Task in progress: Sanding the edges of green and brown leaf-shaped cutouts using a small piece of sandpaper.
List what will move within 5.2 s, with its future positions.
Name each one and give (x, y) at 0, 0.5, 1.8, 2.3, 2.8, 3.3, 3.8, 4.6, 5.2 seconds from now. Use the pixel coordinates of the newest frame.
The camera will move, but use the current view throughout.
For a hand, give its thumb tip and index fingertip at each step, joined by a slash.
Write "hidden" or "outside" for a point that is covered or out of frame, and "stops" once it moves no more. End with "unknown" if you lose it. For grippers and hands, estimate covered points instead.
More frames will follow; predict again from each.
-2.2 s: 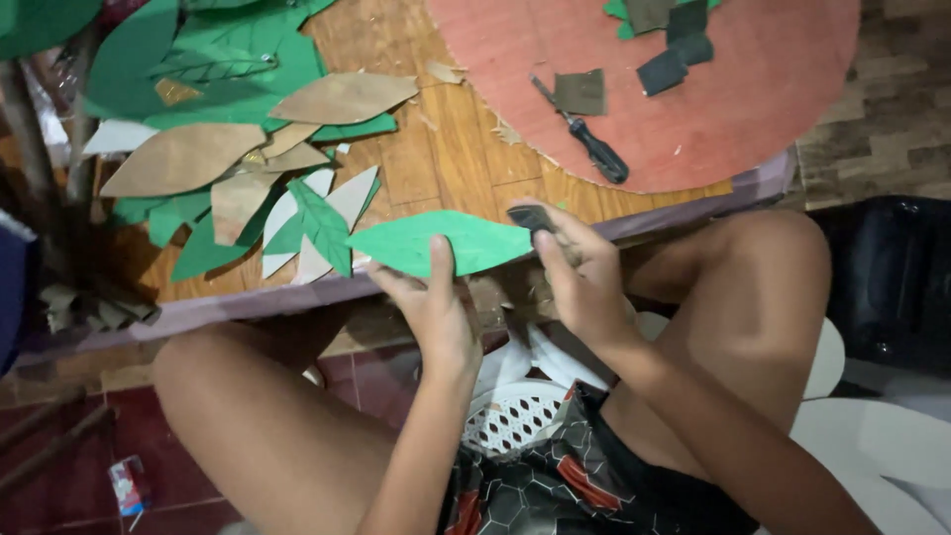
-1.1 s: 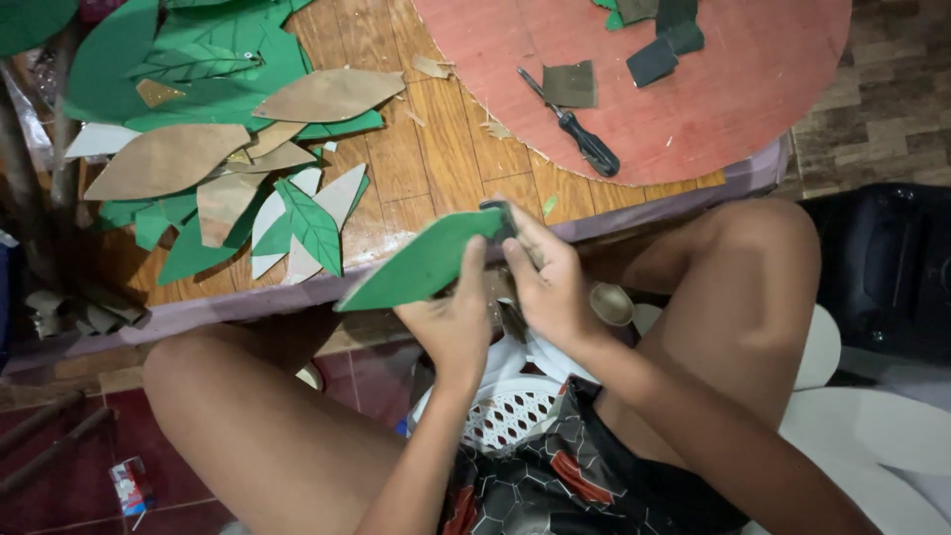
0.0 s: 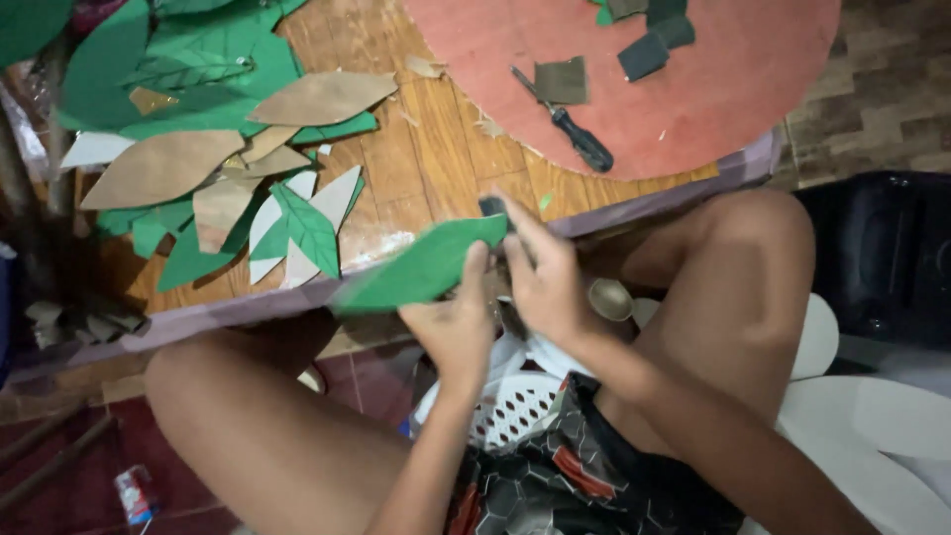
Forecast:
green and brown leaf-shaped cutout: (421, 266) (431, 271) (418, 266) (430, 267) (398, 246) (378, 232) (430, 243) (438, 295) (478, 283)
small dark sandpaper piece: (495, 213) (509, 218) (500, 210) (507, 195) (499, 227) (503, 238) (544, 238) (532, 252) (539, 255)
left hand: (487, 246)/(486, 251) (496, 252)/(491, 254) (488, 234)/(487, 241) (494, 231)/(492, 235) (481, 225)/(478, 229) (432, 223)/(416, 219) (482, 263)/(464, 235) (469, 281)/(444, 278) (465, 254)/(430, 199)
right hand: (511, 235)/(491, 186) (528, 234)/(501, 190) (517, 233)/(497, 184) (517, 232)/(498, 182) (519, 238)/(502, 187) (515, 249)/(492, 219) (543, 239)/(515, 224) (524, 223)/(523, 206) (517, 221)/(527, 242)

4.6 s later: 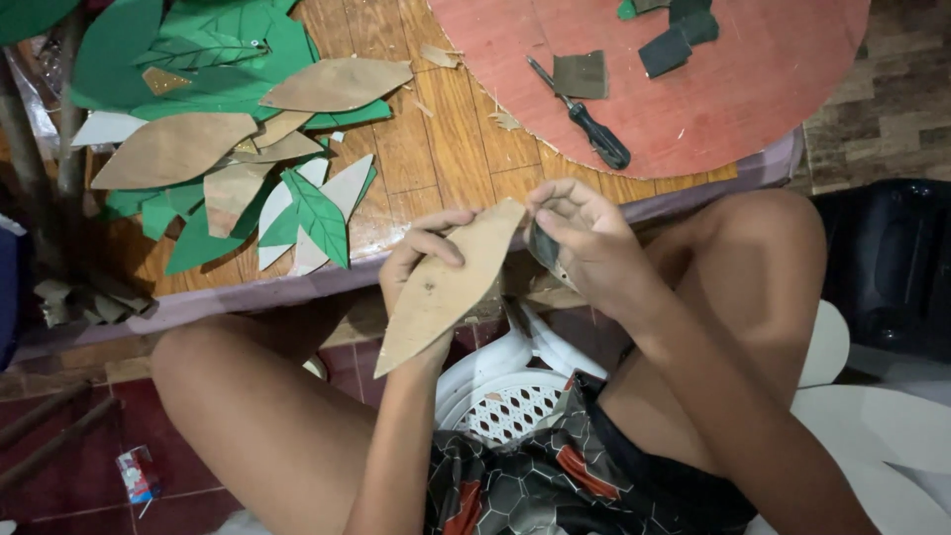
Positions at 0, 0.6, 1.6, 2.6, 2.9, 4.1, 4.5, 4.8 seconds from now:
green and brown leaf-shaped cutout: (447, 285) (487, 274) (502, 295) (502, 298) (504, 300) stops
small dark sandpaper piece: (542, 244) (551, 247) (545, 217) (538, 264) (532, 252) (519, 239) stops
left hand: (479, 272)/(454, 268) (474, 244)/(440, 188) (488, 242)/(497, 237) (493, 236)/(514, 222) (493, 234)/(512, 220) (487, 239)/(505, 229) (490, 235)/(516, 238) (491, 234)/(514, 243)
right hand: (535, 214)/(535, 197) (529, 211)/(539, 233) (545, 208)/(541, 197) (522, 247)/(535, 244) (519, 244)/(527, 242) (513, 233)/(528, 240) (513, 238)/(531, 254) (508, 243)/(528, 263)

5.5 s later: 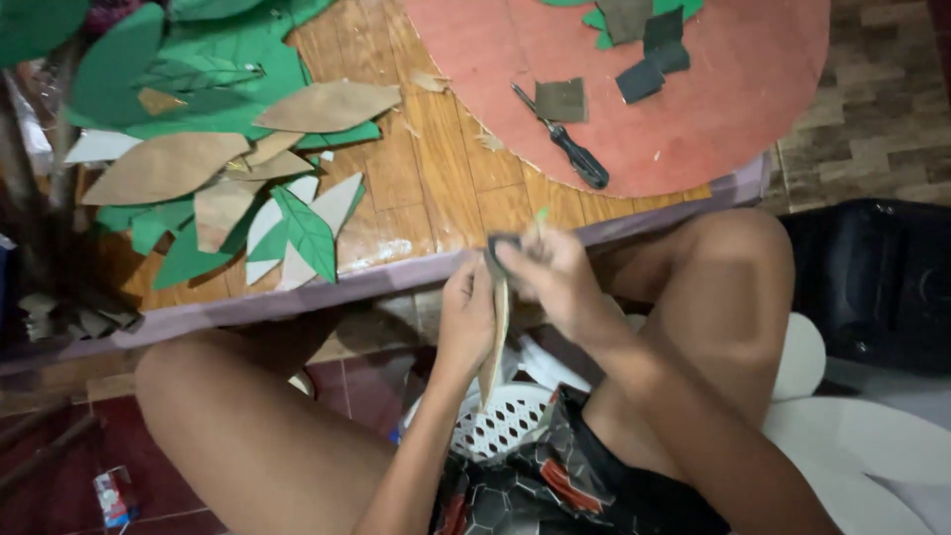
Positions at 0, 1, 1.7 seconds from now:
green and brown leaf-shaped cutout: (498, 322) (486, 293) (491, 295)
small dark sandpaper piece: (502, 253) (531, 259) (539, 240)
left hand: (481, 252)/(504, 270) (500, 273)/(495, 272) (503, 269)/(502, 273)
right hand: (493, 255)/(513, 268) (523, 233)/(522, 262) (537, 230)/(529, 255)

